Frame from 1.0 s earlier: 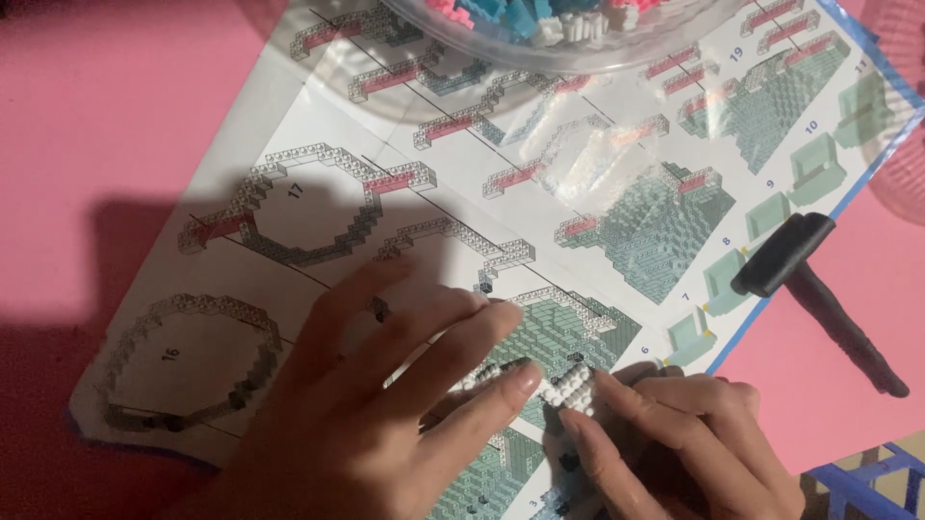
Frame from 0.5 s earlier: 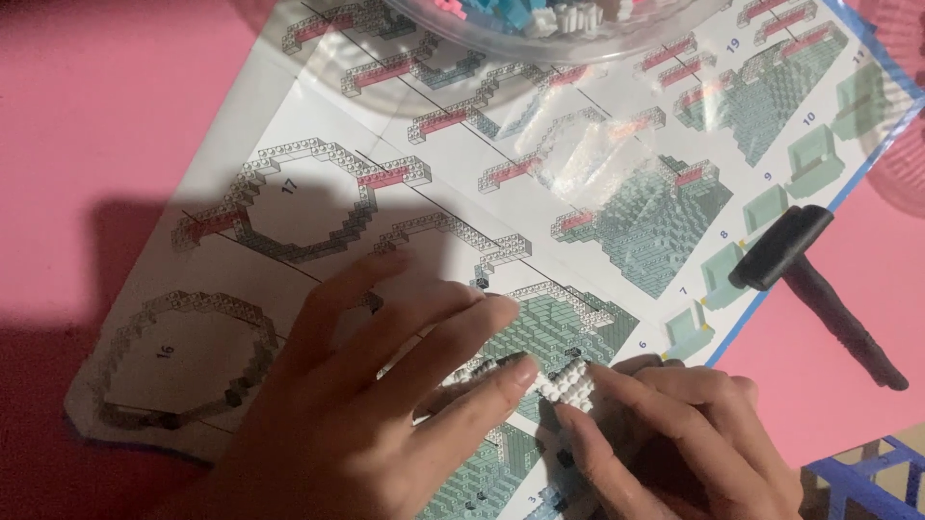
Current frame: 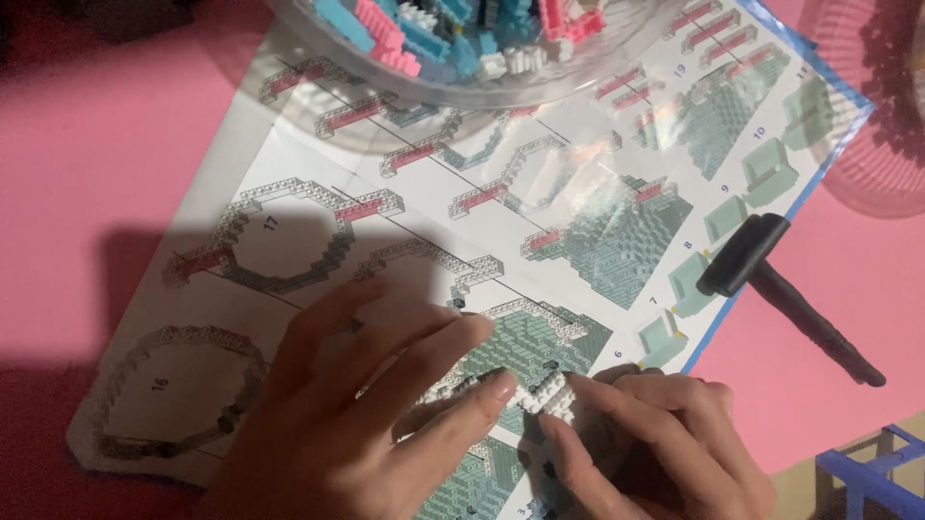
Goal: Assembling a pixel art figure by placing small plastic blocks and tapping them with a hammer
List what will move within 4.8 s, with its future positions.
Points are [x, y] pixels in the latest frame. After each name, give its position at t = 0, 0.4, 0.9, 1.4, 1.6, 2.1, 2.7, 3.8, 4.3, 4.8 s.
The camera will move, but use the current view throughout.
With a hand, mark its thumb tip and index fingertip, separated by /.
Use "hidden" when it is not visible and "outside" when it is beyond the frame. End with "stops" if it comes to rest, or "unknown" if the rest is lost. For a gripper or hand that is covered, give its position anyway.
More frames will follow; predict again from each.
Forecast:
small white plastic block: [556, 400] [558, 399] [559, 394] [594, 375] [588, 375] [585, 386] [558, 398] [553, 394] stops
left hand: [494, 391]/[499, 386] [498, 395]/[506, 383] [497, 395]/[509, 379] [505, 409]/[508, 378] [497, 396]/[507, 378] [506, 409]/[509, 377] [495, 417]/[506, 375] [499, 491]/[505, 373] [502, 500]/[503, 375] [499, 394]/[499, 375]
right hand: [539, 413]/[573, 383] [537, 400]/[573, 380] [530, 401]/[569, 382] [568, 394]/[605, 365] [566, 394]/[610, 361] [562, 400]/[605, 373] [542, 407]/[583, 389] [544, 406]/[580, 386] [545, 409]/[579, 387] [560, 402]/[583, 380]

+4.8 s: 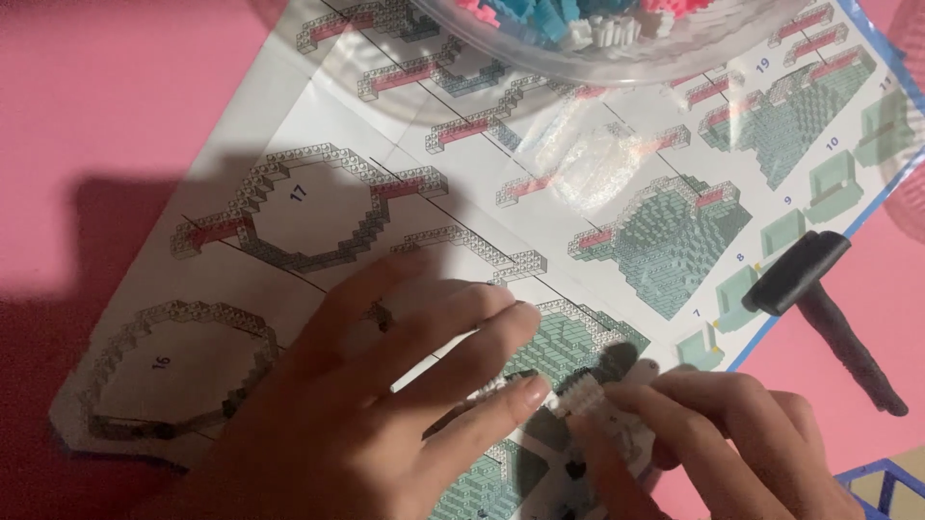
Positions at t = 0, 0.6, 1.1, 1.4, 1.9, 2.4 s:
small white plastic block: [587, 400] [584, 396] [604, 411] stops
small black hammer: [819, 308] [819, 308] [819, 308] [828, 318] [694, 429] [702, 391]
left hand: [533, 402]/[532, 381] [537, 395]/[530, 368] [522, 477]/[533, 380] outside/[583, 412] outside/[572, 429] outside/[557, 424]
right hand: [581, 408]/[610, 388] [578, 404]/[614, 384] [826, 357]/[897, 329] [865, 403]/[879, 395] [756, 509]/[740, 466] [758, 479]/[746, 436]

